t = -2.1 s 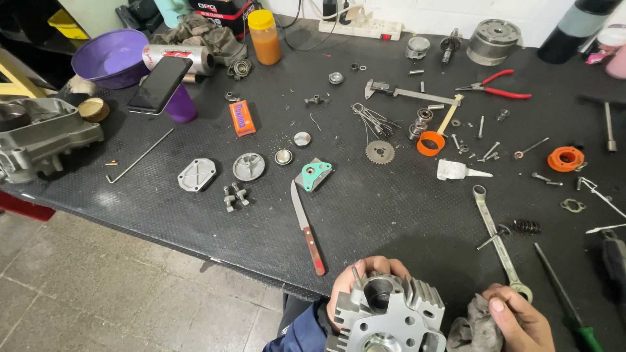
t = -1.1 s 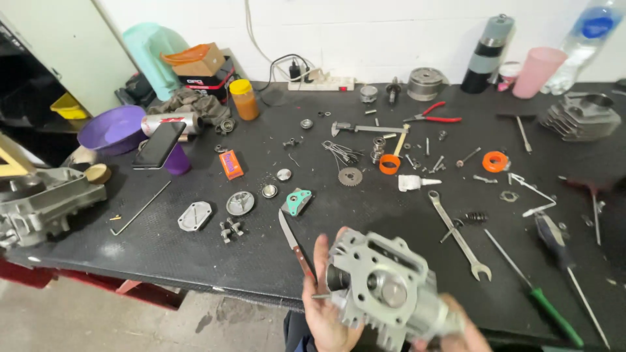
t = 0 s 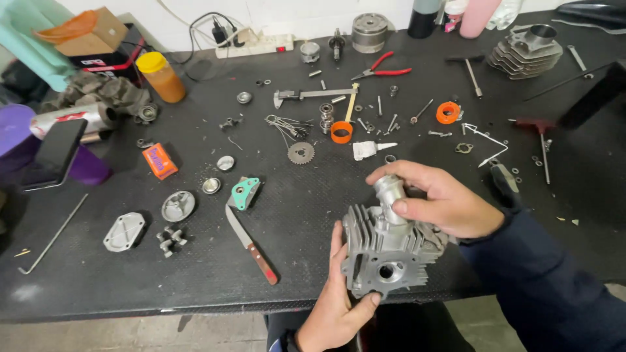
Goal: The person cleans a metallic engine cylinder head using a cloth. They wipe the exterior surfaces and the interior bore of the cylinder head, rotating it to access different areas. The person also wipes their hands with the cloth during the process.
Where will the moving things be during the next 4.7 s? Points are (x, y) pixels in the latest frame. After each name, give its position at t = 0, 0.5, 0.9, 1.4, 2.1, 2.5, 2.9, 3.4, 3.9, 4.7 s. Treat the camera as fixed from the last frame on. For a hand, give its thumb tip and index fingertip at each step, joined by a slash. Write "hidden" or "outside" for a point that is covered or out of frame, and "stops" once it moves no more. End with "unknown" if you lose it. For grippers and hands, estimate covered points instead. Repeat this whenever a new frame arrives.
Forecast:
finned metal engine cylinder head: (389, 249) (380, 240) (377, 239) (384, 240) (389, 240) (390, 239) (391, 240) (392, 245) (392, 248) (390, 241)
grey-brown cleaning cloth: (445, 238) (419, 214) (417, 217) (411, 202) (433, 228) (433, 228) (433, 230) hidden hidden (432, 233)
left hand: (376, 295)/(350, 234) (372, 284)/(350, 231) (371, 281)/(350, 232) (377, 286)/(350, 231) (378, 284)/(351, 233) (382, 283)/(354, 229) (384, 288)/(357, 232) (386, 294)/(358, 237) (385, 297)/(356, 239) (386, 291)/(358, 234)
right hand: (395, 211)/(371, 185) (402, 242)/(375, 210) (402, 245)/(376, 213) (394, 222)/(370, 197) (386, 178)/(368, 174) (384, 176)/(367, 173) (384, 178)/(367, 172) (387, 185)/(369, 175) (388, 190)/(371, 176) (383, 180)/(365, 174)

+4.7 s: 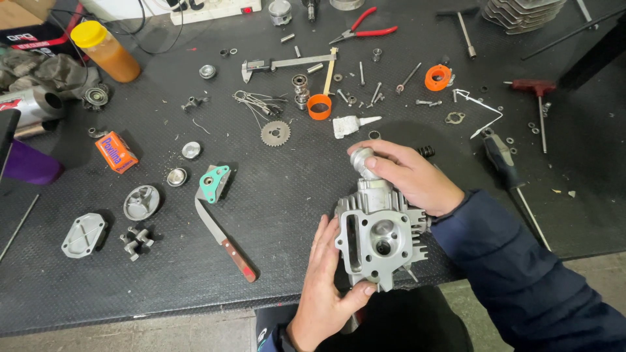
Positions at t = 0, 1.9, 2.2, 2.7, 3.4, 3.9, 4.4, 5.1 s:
finned metal engine cylinder head: (378, 233) (383, 218) stops
grey-brown cleaning cloth: (423, 221) hidden hidden hidden (356, 298) (372, 328) (370, 310) (378, 314)
engine valve with thin stem: hidden (436, 179) (436, 179) (450, 175) (471, 169) hidden hidden hidden
right hand: (368, 163)/(349, 156) outside/(414, 342) (435, 341)/(430, 323) (441, 192)/(434, 180) (469, 179)/(473, 172) (386, 319)/(386, 308) (395, 318)/(391, 289) (386, 303)/(385, 288)

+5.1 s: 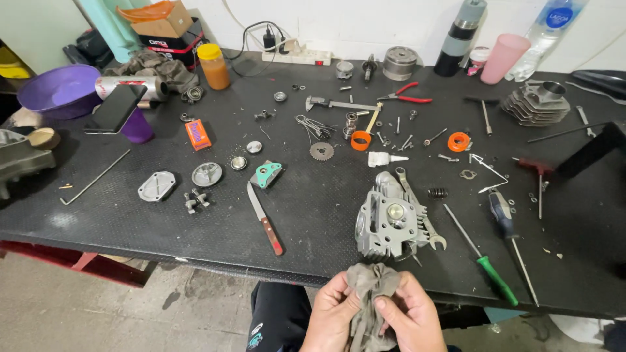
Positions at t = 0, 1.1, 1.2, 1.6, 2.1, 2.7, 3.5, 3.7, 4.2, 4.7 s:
grey-brown cleaning cloth: (372, 305) (365, 307) (368, 308) (375, 315) (367, 312) (365, 308) (359, 307) (360, 311) (361, 310) (366, 306)
engine valve with thin stem: hidden hidden hidden (383, 339) (378, 332) (373, 323) (363, 325) (369, 324) (371, 336) (369, 328)
left hand: (362, 289)/(368, 278) (354, 290)/(365, 287) (356, 290)/(366, 284) (370, 308)/(372, 297) (366, 299)/(371, 286) (363, 293)/(369, 283) (357, 294)/(364, 282) (359, 297)/(363, 283) (362, 302)/(368, 294) (364, 309)/(368, 288)

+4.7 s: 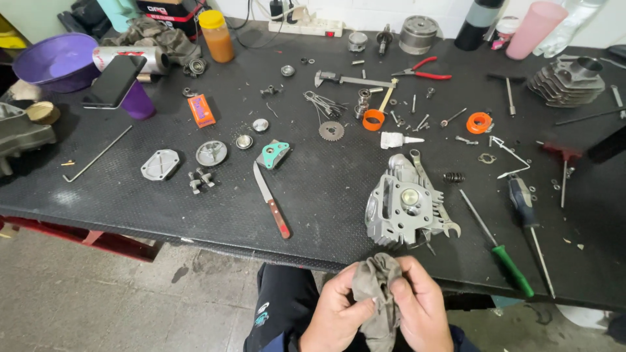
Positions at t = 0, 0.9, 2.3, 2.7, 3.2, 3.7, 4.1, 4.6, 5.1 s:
grey-brown cleaning cloth: (379, 296) (372, 277) (375, 291) (368, 299) (369, 288) (349, 288) (353, 286) (358, 293) (357, 307)
engine valve with thin stem: (381, 319) (377, 303) (402, 274) (389, 283) (374, 293) (357, 305) (373, 287) hidden hidden
left hand: (376, 300)/(382, 278) (371, 290)/(376, 280) (381, 298)/(381, 281) (358, 262)/(365, 278) (367, 279)/(377, 270) (340, 256)/(354, 267) (338, 266)/(368, 267) (359, 275)/(365, 283) (364, 282)/(369, 296)
right hand: (393, 280)/(384, 273) (381, 328)/(389, 306) (413, 271)/(397, 273) (402, 276)/(389, 278) (382, 292)/(388, 280) (370, 329)/(365, 312) (381, 313)/(379, 297) (377, 324)/(366, 310) (380, 335)/(368, 316)

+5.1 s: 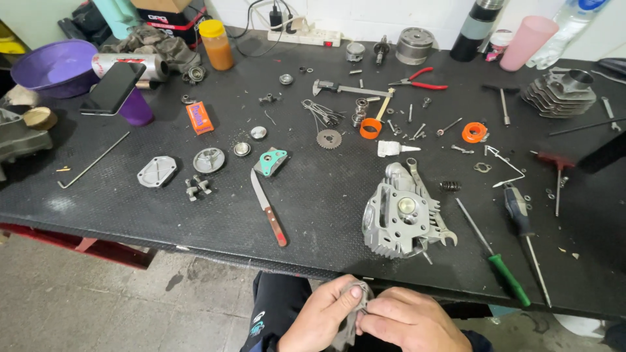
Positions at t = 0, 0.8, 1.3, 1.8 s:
grey-brown cleaning cloth: (352, 313) (357, 302) (357, 302) (319, 285)
left hand: (359, 288)/(364, 303) (363, 294)/(370, 294) (357, 288)/(359, 294) (301, 261)/(326, 269)
right hand: (375, 342)/(363, 323) (381, 337)/(375, 326) (385, 339)/(378, 333) (479, 328)/(455, 300)

